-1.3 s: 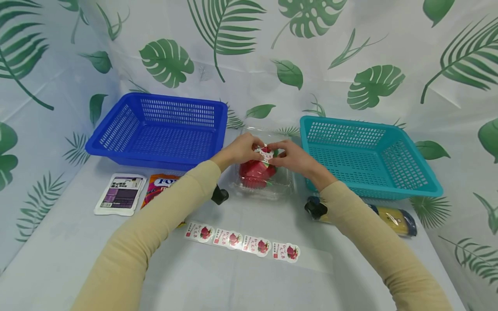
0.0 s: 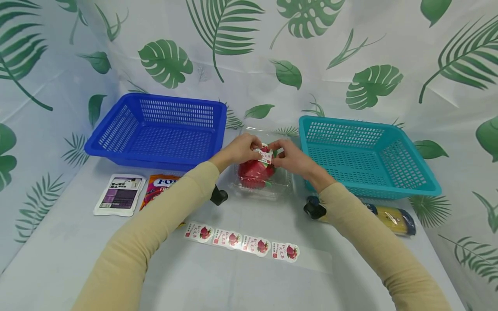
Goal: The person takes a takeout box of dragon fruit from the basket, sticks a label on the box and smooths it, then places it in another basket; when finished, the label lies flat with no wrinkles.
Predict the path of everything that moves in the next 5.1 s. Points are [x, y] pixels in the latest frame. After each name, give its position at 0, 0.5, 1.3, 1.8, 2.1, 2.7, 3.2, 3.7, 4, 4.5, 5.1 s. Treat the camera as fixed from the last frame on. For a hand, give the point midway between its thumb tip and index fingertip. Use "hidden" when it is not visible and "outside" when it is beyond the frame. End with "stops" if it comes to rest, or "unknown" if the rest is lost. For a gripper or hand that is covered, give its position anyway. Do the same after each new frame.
left hand: [270, 153] [271, 154] [272, 154] [272, 154] [272, 153] [272, 153] [273, 155] [277, 156] [268, 154] [253, 169] [249, 161]
right hand: [277, 155] [277, 155] [274, 156] [275, 155] [275, 155] [275, 155] [282, 152] [289, 159] [291, 158] stops

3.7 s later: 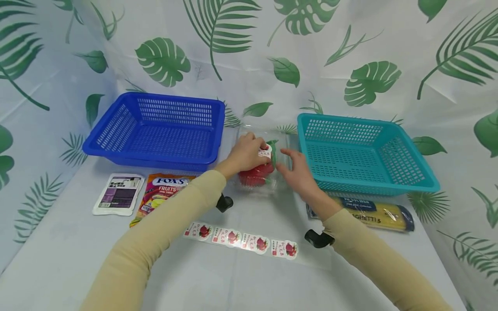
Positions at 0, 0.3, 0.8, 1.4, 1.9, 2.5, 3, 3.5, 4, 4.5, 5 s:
clear plastic box of dragon fruit: [258, 166] [258, 166] [258, 166] [259, 165] [258, 164] [260, 158] [268, 143] [280, 135] [304, 120] [306, 108] [308, 110]
white dragon fruit label sticker: [265, 152] [265, 152] [265, 152] [264, 153] [263, 152] [265, 146] [273, 132] [286, 124] [310, 111] [313, 98] [316, 101]
left hand: [276, 154] [267, 152] [251, 167] [248, 159] [249, 161] [251, 157] [258, 144] [270, 137] [278, 151] [312, 166] [320, 160]
right hand: [287, 157] [290, 156] [290, 160] [290, 160] [288, 159] [293, 154] [301, 140] [316, 131] [339, 120] [343, 109] [345, 110]

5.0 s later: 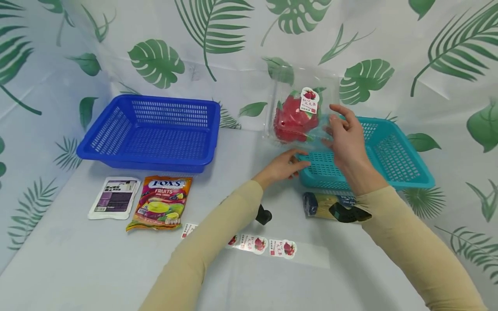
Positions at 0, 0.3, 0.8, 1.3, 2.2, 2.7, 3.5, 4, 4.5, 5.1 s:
clear plastic box of dragon fruit: [302, 110] [311, 113] [333, 122] [353, 139] [355, 148] [347, 149] [344, 153] stops
white dragon fruit label sticker: [310, 100] [318, 102] [342, 111] [361, 126] [362, 137] [352, 141] [351, 146] stops
right hand: [339, 109] [348, 111] [373, 119] [392, 130] [392, 138] [382, 140] [380, 153] stops

